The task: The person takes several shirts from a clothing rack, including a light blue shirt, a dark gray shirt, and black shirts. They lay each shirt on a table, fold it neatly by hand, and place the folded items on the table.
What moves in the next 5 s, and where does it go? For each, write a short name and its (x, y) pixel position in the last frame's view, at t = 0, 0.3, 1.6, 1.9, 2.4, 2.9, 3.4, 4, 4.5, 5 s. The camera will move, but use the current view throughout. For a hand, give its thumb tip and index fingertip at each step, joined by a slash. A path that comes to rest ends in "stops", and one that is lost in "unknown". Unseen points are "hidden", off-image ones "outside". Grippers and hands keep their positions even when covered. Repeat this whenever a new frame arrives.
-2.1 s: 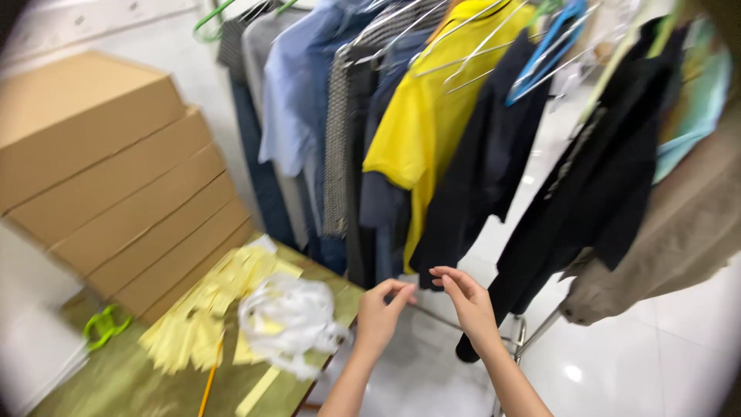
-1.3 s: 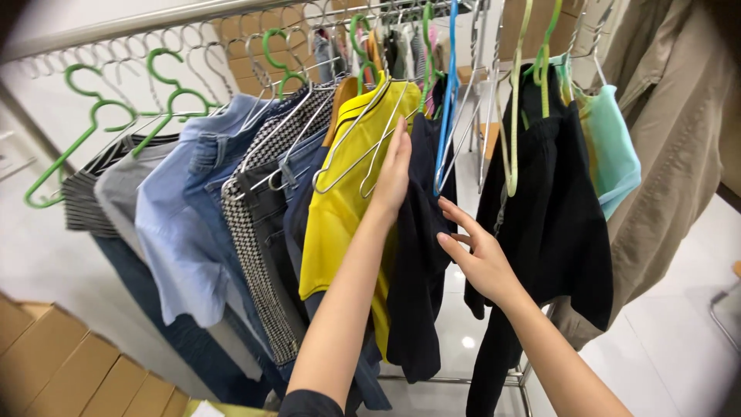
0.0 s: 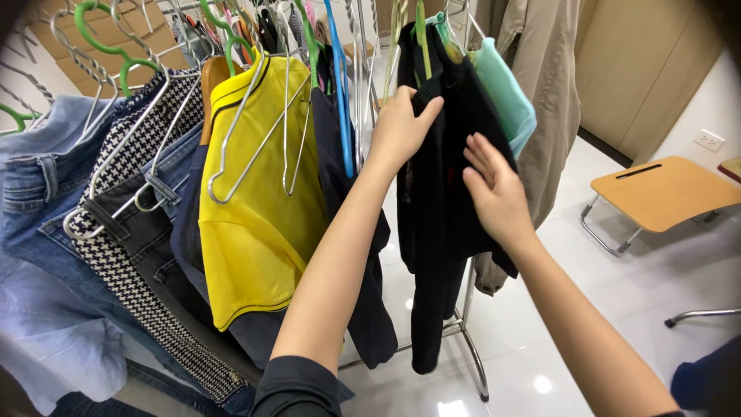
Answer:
black drawstring shorts: (433, 208) (420, 214) (404, 263) (403, 293) (402, 321) (404, 395) outside outside outside outside
green plastic hanger: (423, 46) (423, 46) (433, 64) (443, 101) (443, 101) hidden hidden hidden hidden hidden
left hand: (439, 100)/(417, 94) (435, 126)/(410, 113) (384, 168)/(381, 160) (401, 180)/(395, 175) (398, 207)/(404, 213) outside/(361, 414) outside unknown
right hand: (467, 170)/(475, 135) (458, 112)/(450, 90) (459, 61)/(447, 10) (416, 168)/(441, 121) (385, 265)/(396, 209) (369, 410)/(351, 406) outside unknown

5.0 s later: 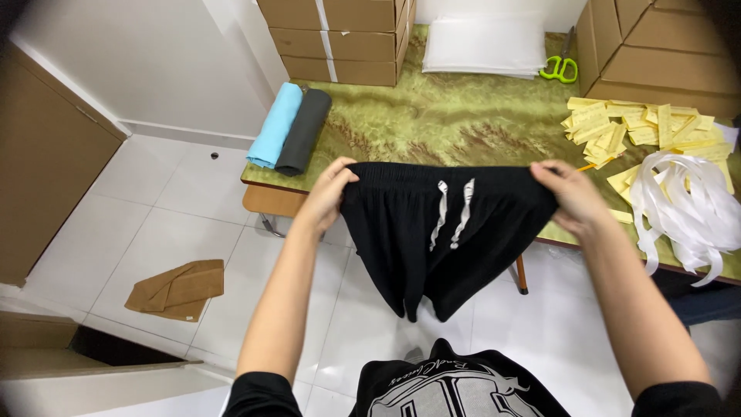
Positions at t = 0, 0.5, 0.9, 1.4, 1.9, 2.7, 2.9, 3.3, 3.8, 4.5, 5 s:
black drawstring shorts: (440, 226) (428, 223) (437, 202) (473, 197) (493, 186) (504, 203) (498, 196) (492, 160) (477, 111) (460, 141) (453, 121)
left hand: (357, 179)/(358, 171) (445, 178)/(431, 169) (431, 158)/(445, 154) (395, 229)/(398, 234) (419, 241)/(428, 246) (406, 256)/(407, 237) (396, 241)/(399, 230) (387, 196)/(383, 197) (393, 143)/(386, 149) (402, 144)/(394, 149) (399, 133)/(393, 138)
right hand: (532, 169)/(533, 167) (452, 154)/(448, 158) (440, 171)/(461, 118) (532, 132)/(533, 110) (564, 123)/(555, 109) (592, 135)/(589, 132) (586, 131)/(582, 122) (613, 54)/(603, 46) (560, 1)/(550, 1) (492, 84)/(502, 76) (482, 57)/(492, 43)

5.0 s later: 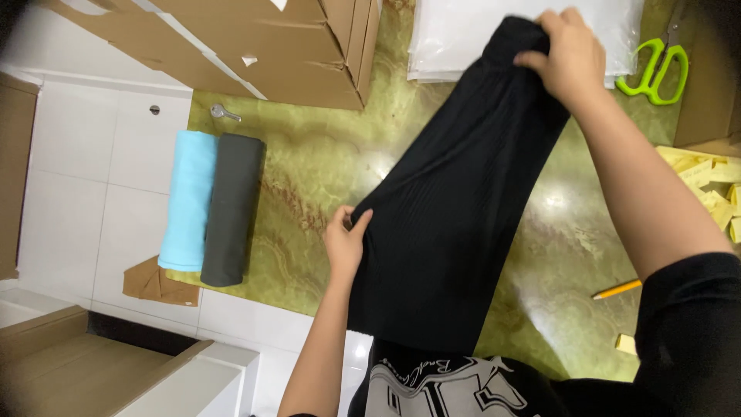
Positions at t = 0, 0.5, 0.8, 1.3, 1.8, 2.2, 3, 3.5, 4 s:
black drawstring shorts: (452, 197) (460, 184) (466, 183) (459, 210) (454, 224) (451, 231) (441, 261) (444, 254) (428, 267)
left hand: (369, 212)/(360, 222) (385, 194)/(367, 186) (420, 213)/(415, 201) (425, 211)/(421, 205) (420, 222)/(421, 206) (424, 219)/(421, 204) (422, 200)/(417, 202) (407, 190)/(402, 184) (378, 195)/(378, 186)
right hand: (514, 59)/(537, 28) (505, 40)/(519, 18) (503, 41)/(519, 15) (503, 85)/(510, 67) (484, 121)/(490, 100) (480, 138)/(483, 126) (468, 216)/(461, 208) (482, 209)/(506, 165) (483, 256)/(471, 233)

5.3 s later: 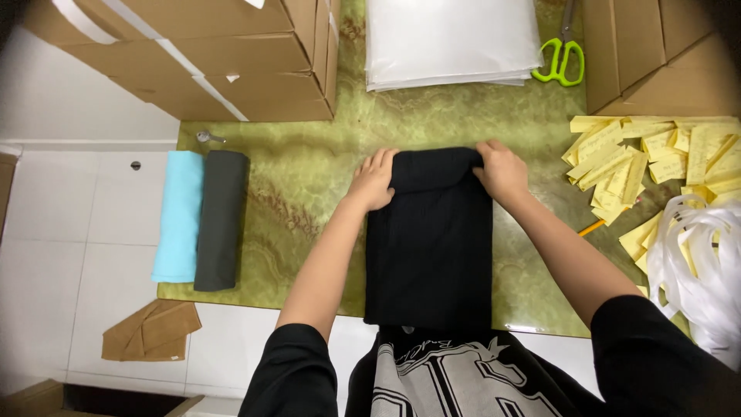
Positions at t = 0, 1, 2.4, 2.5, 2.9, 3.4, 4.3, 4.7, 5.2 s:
black drawstring shorts: (430, 232) (431, 251) (437, 256) (435, 260) (436, 269) (429, 258) (433, 243) stops
left hand: (393, 191)/(396, 154) (396, 227)/(402, 217) (398, 217)/(412, 190) (396, 223)/(407, 181) (396, 248)/(405, 218) (395, 229)/(397, 187) (396, 221)/(397, 186) stops
right hand: (476, 175)/(478, 155) (443, 222)/(445, 180) (443, 217)/(443, 185) (441, 218)/(440, 191) (440, 233)/(444, 208) (433, 221)/(436, 184) (473, 302)/(495, 287) (497, 295)/(503, 292) (488, 318)/(497, 318)

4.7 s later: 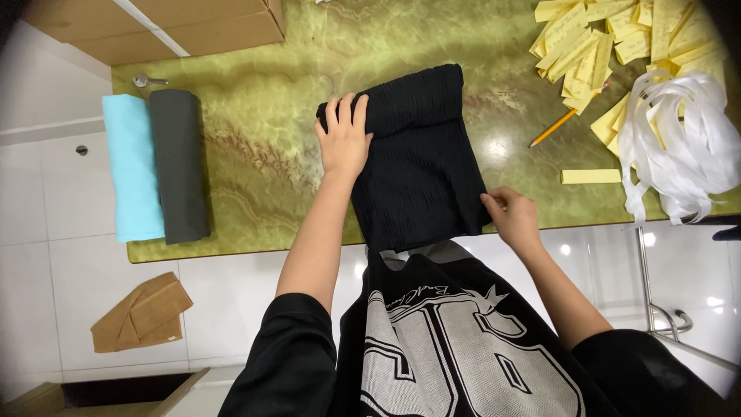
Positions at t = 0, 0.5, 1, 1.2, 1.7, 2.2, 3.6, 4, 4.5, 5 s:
black drawstring shorts: (415, 156) (414, 156) (414, 155) (414, 154) (416, 155) (416, 155) (419, 160) (416, 153) (419, 173) (528, 123)
left hand: (368, 136)/(364, 99) (369, 138)/(365, 100) (369, 138)/(365, 100) (369, 138)/(366, 99) (370, 137)/(366, 99) (376, 151)/(367, 104) (396, 168)/(397, 146) (385, 172)/(390, 122) (382, 191)/(401, 161) (434, 171)/(422, 135)
right hand: (480, 198)/(486, 196) (473, 221)/(482, 220) (469, 222)/(479, 219) (473, 217)/(479, 218) (480, 209)/(487, 212) (450, 102)/(459, 69) (429, 153)/(422, 112) (426, 179)/(433, 152) (434, 202)/(417, 157) (520, 159)/(550, 114)

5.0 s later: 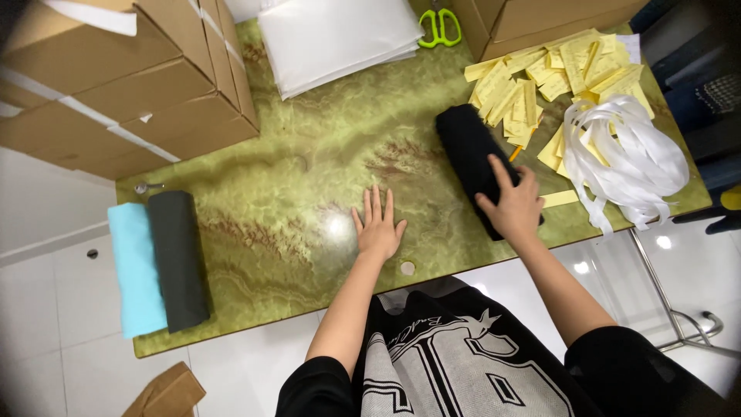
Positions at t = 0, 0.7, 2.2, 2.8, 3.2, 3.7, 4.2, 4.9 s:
black drawstring shorts: (480, 166) (503, 158) (509, 161) (509, 161) hidden hidden hidden hidden
left hand: (406, 221)/(390, 192) (405, 224)/(391, 196) (371, 240)/(351, 220) outside outside unknown
right hand: (478, 199)/(491, 157) (492, 188)/(517, 149) (425, 245)/(427, 218) outside outside unknown

